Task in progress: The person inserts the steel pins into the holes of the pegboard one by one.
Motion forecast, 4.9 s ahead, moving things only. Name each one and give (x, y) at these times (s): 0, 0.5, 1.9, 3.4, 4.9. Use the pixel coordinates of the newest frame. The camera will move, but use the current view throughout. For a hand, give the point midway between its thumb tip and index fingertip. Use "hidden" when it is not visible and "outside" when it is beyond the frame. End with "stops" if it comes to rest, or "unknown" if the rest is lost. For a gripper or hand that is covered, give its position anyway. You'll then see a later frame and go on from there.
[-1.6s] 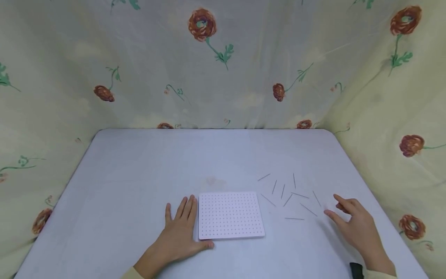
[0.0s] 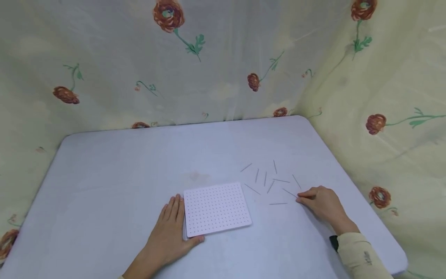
thin steel pin: (290, 193) (289, 194) (260, 181) (211, 180) (188, 211)
right hand: (297, 194) (297, 196) (268, 175) (217, 170) (190, 202)

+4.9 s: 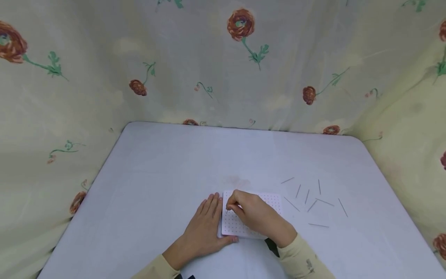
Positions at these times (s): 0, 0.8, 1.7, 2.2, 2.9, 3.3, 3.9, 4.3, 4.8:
thin steel pin: (227, 212) hidden (226, 221) stops
right hand: (233, 203) (232, 210) (231, 214) (244, 204) (314, 193) (339, 195) (353, 199) (351, 201) (347, 206)

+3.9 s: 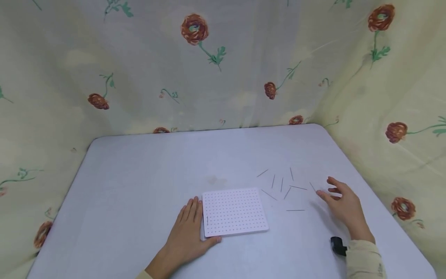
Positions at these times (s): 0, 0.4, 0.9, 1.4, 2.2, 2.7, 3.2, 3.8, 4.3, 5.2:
thin steel pin: (314, 188) (314, 188) (314, 188) (314, 188) (315, 187) (313, 189) (314, 190) (314, 188) (316, 175) (292, 171)
right hand: (321, 181) (319, 184) (317, 189) (318, 190) (319, 190) (320, 191) (320, 191) (321, 189) (320, 178) (300, 169)

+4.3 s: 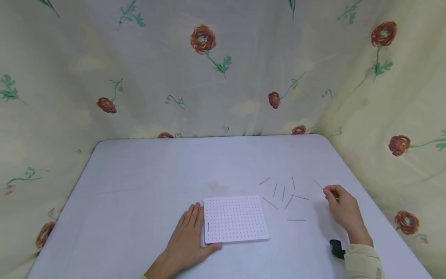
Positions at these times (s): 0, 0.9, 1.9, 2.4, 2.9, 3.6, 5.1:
thin steel pin: (318, 184) (296, 179) (278, 189) (259, 194) (239, 200) (216, 217) (210, 229)
right hand: (322, 187) (302, 178) (281, 177) (261, 183) (240, 193) (222, 207) (215, 222)

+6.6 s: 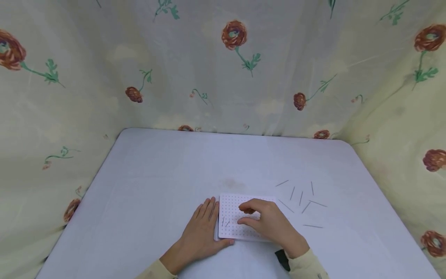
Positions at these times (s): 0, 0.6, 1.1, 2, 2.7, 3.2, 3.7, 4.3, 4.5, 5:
thin steel pin: (313, 226) (313, 226) (313, 226) (313, 226) (313, 226) (313, 226) (315, 225) (313, 223) (314, 221) (316, 218)
right hand: (243, 211) (289, 204) (314, 209) (319, 215) (320, 220) (320, 220) (320, 223) (320, 221) (322, 219) (323, 216)

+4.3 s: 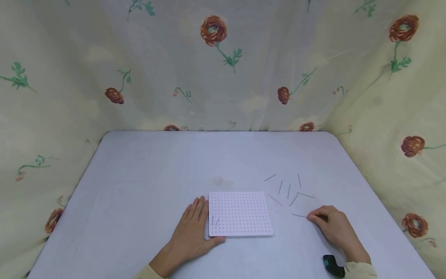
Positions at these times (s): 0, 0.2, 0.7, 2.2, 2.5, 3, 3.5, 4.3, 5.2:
thin steel pin: (300, 215) (300, 213) (302, 209) (308, 206) (297, 203) (284, 200) (264, 199) (236, 208) (218, 219)
right hand: (308, 212) (309, 210) (310, 207) (316, 197) (306, 194) (291, 191) (272, 191) (243, 198) (227, 209)

